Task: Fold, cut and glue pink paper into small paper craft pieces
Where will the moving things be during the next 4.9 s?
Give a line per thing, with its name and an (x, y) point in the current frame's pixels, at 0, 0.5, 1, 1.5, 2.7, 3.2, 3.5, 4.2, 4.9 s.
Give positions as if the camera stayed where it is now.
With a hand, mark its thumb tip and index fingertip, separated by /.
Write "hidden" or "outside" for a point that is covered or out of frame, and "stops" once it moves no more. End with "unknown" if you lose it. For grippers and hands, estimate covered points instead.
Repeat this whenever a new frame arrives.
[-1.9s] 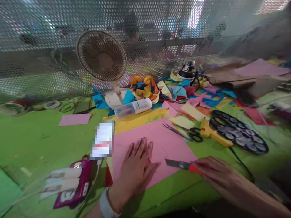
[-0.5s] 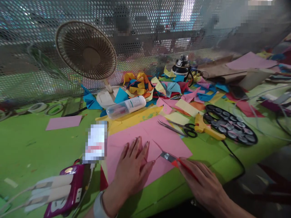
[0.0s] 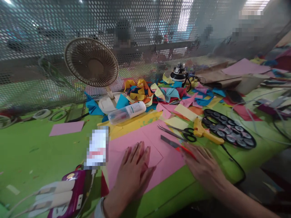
red utility knife: (183, 150) (179, 161) stops
pink paper triangle: (139, 153) (139, 153) (139, 153) (126, 155) (116, 161) (131, 158) (131, 158) (131, 157) (138, 150)
pink paper rectangle: (161, 139) (155, 142) (153, 139) (176, 100) (179, 102) stops
left hand: (152, 168)/(150, 147) (151, 170)/(148, 148) (151, 172)/(147, 148) (151, 179)/(150, 154) (130, 152)/(131, 154) (134, 154)/(139, 155) (132, 158)/(136, 161) (135, 168)/(139, 160) (134, 161)/(136, 163)
right hand: (189, 157)/(179, 149) (163, 159)/(154, 154) (161, 156)/(153, 154) (179, 110)/(178, 105) (155, 168)/(146, 168) (154, 160)/(146, 157) (152, 162)/(144, 160) unknown

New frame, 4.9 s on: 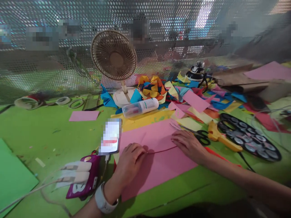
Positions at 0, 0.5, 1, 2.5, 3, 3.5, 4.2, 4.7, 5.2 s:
pink paper triangle: (152, 143) (150, 143) (147, 146) (154, 139) (150, 140) (145, 143) (150, 141) (150, 140) (153, 139)
left hand: (146, 153)/(147, 156) (146, 154)/(146, 157) (132, 158)/(133, 160) (151, 148)/(150, 150) (150, 148)/(151, 149) (133, 153)/(133, 156) (171, 177)/(160, 145) (170, 175)/(159, 145) (169, 173)/(159, 145)
right hand: (175, 142)/(171, 141) (160, 149)/(162, 149) (161, 149)/(163, 150) (168, 143)/(171, 143) (161, 145)/(162, 144) (159, 146)/(162, 147) (160, 145)/(163, 147) (160, 145)/(162, 146) (170, 141)/(174, 141)

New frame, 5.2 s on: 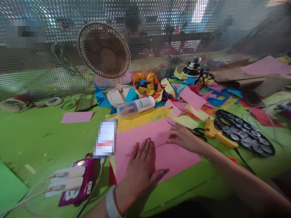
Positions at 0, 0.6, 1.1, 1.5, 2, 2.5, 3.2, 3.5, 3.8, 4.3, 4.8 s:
right hand: (167, 141)/(171, 141) (155, 175)/(153, 147) (156, 177)/(155, 146) (156, 178)/(154, 146) (162, 172)/(159, 144) (173, 165)/(172, 139) (153, 149)/(161, 149) (160, 147)/(169, 145) (175, 142)/(184, 140) (156, 149)/(166, 145) (157, 148)/(167, 145)

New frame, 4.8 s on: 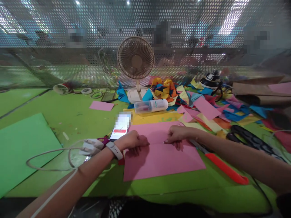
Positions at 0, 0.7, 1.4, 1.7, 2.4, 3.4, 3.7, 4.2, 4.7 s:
pink paper triangle: (156, 137) (157, 137) (156, 134) (156, 134) (155, 133) (159, 132) stops
left hand: (152, 144)/(141, 151) (150, 144)/(151, 142) (148, 141)/(151, 141) (149, 138)/(150, 139) (168, 161)/(163, 138) (166, 157)/(164, 136) (165, 157)/(164, 136) (163, 157)/(164, 137) (164, 159)/(164, 138)
right hand: (164, 144)/(173, 144) (167, 143)/(168, 142) (167, 140)/(166, 142) (166, 137)/(167, 139) (167, 137)/(168, 140) (177, 134)/(179, 136) (172, 138)/(169, 133) (162, 156)/(164, 139) (162, 157)/(164, 138)

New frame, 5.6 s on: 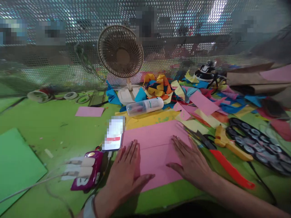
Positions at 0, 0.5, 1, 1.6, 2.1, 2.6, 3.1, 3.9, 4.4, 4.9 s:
pink paper triangle: (154, 141) (156, 139) (154, 140) (152, 143) (153, 141) (153, 140) (154, 140) (157, 141) (159, 153) (158, 152)
left hand: (149, 176)/(141, 145) (166, 143)/(161, 151) (169, 144)/(159, 156) (136, 150)/(131, 164) (163, 167)/(159, 143) (162, 166)/(159, 142) (158, 164)/(157, 140) (151, 137)/(144, 146) (155, 144)/(148, 153) (156, 146)/(151, 155)
right hand: (169, 164)/(171, 140) (170, 162)/(171, 141) (170, 162)/(171, 141) (170, 163)/(171, 141) (162, 146)/(169, 149) (172, 144)/(182, 145) (171, 147)/(172, 142) (173, 142)/(164, 139) (173, 156)/(165, 154) (173, 155)/(167, 153)

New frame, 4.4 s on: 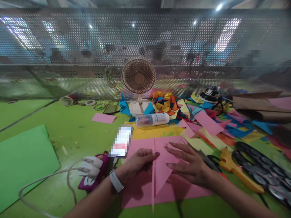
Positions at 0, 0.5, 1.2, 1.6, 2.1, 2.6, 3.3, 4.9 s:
pink paper triangle: (163, 163) (162, 162) (160, 159) (163, 168) (166, 163) (172, 169) (176, 170) (162, 150)
left hand: (159, 153)/(153, 162) (161, 156)/(155, 165) (161, 156)/(156, 164) (164, 159)/(163, 165) (169, 167)/(170, 173) (165, 173)/(169, 168) (173, 168)/(172, 180) (163, 166)/(163, 160)
right hand: (175, 168)/(168, 165) (176, 168)/(170, 165) (172, 172)/(168, 163) (171, 177)/(164, 176) (167, 170)/(166, 168) (168, 159)/(173, 164) (168, 156)/(170, 160) (170, 156)/(171, 154)

